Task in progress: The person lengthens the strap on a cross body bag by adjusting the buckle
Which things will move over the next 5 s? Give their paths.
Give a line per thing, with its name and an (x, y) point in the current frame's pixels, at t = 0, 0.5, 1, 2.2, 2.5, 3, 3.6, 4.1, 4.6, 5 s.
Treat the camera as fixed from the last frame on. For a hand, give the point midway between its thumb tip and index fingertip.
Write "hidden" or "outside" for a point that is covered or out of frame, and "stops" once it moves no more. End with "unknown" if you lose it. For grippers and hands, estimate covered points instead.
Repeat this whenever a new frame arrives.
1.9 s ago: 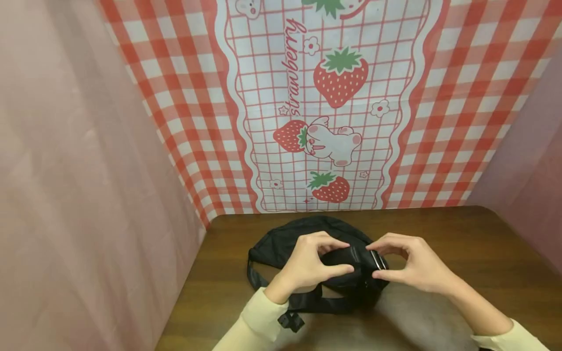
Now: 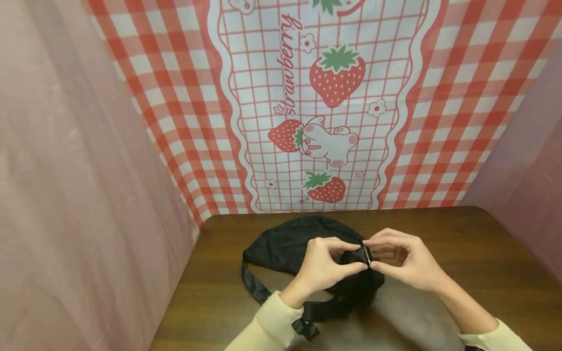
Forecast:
left hand: (368, 254) (369, 254) (370, 255) (367, 252) (368, 252) (368, 243) (366, 246) stops
right hand: (371, 253) (374, 252) (371, 255) (370, 246) (374, 245) (368, 236) (370, 239) (374, 235) (369, 240) (367, 241)

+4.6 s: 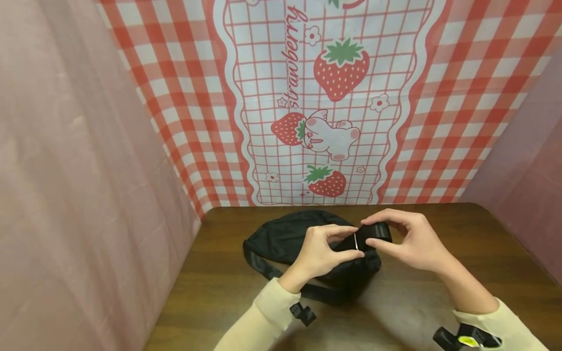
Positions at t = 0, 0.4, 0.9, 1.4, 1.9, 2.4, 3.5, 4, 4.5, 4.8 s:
left hand: (365, 241) (363, 240) (361, 237) (352, 231) (348, 228) (339, 225) (340, 227) (339, 229) (336, 228) (331, 226)
right hand: (370, 233) (368, 233) (366, 228) (359, 246) (357, 244) (355, 239) (352, 235) (356, 237) (357, 236) (367, 236)

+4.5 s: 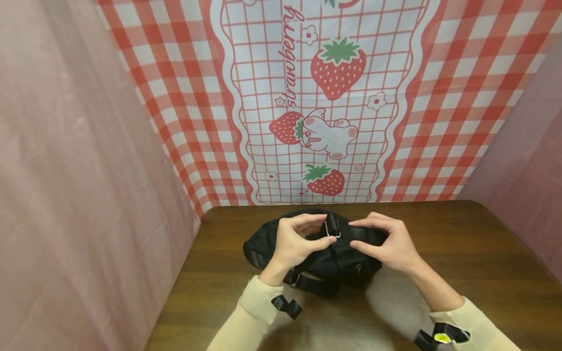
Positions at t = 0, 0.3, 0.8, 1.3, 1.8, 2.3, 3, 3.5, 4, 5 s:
left hand: (334, 226) (329, 224) (348, 228) (347, 230) (348, 234) (349, 234) (351, 239) (352, 236) (349, 230) (354, 230)
right hand: (355, 234) (364, 233) (349, 231) (353, 227) (350, 233) (351, 234) (354, 238) (353, 232) (357, 221) (361, 220)

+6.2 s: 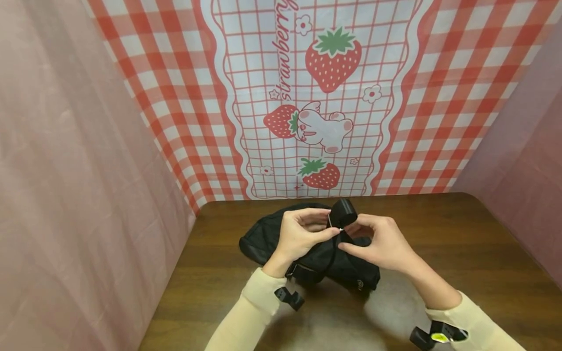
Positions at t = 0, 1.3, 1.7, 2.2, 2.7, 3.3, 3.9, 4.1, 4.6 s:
left hand: (338, 221) (330, 217) (329, 222) (338, 229) (343, 237) (339, 234) (347, 236) (348, 232) (345, 227)
right hand: (345, 237) (348, 229) (351, 231) (357, 230) (346, 230) (348, 232) (351, 230) (350, 231) (355, 221)

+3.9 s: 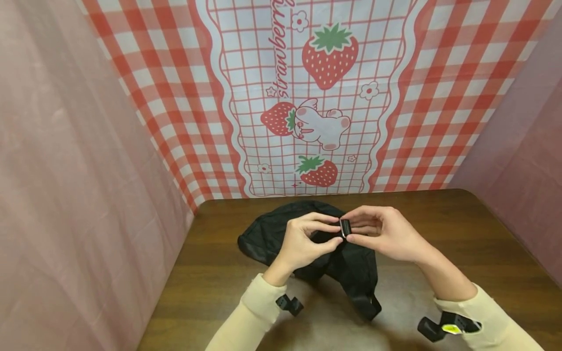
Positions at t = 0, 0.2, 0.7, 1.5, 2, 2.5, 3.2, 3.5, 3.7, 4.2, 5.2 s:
left hand: (344, 234) (346, 229) (342, 224) (343, 223) (339, 222) (338, 220) (328, 214) (324, 214) (322, 215) (320, 213) (325, 218)
right hand: (348, 228) (348, 228) (352, 218) (350, 212) (352, 208) (356, 211) (348, 234) (352, 228) (346, 225) (352, 225) (353, 223)

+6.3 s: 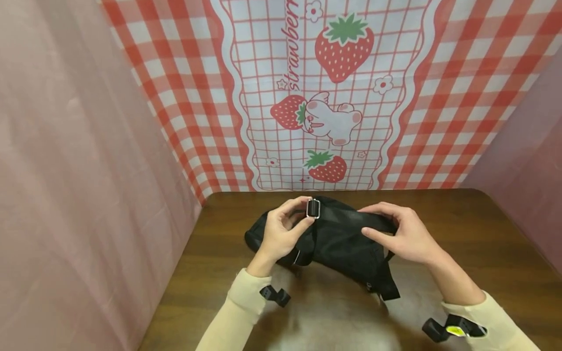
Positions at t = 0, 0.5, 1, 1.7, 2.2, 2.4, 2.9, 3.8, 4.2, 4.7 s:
left hand: (318, 208) (335, 220) (339, 226) (336, 220) (341, 221) stops
right hand: (364, 222) (341, 219) (344, 221) (346, 213) (342, 220) (346, 218) (348, 221) (349, 212) (344, 215) (346, 209)

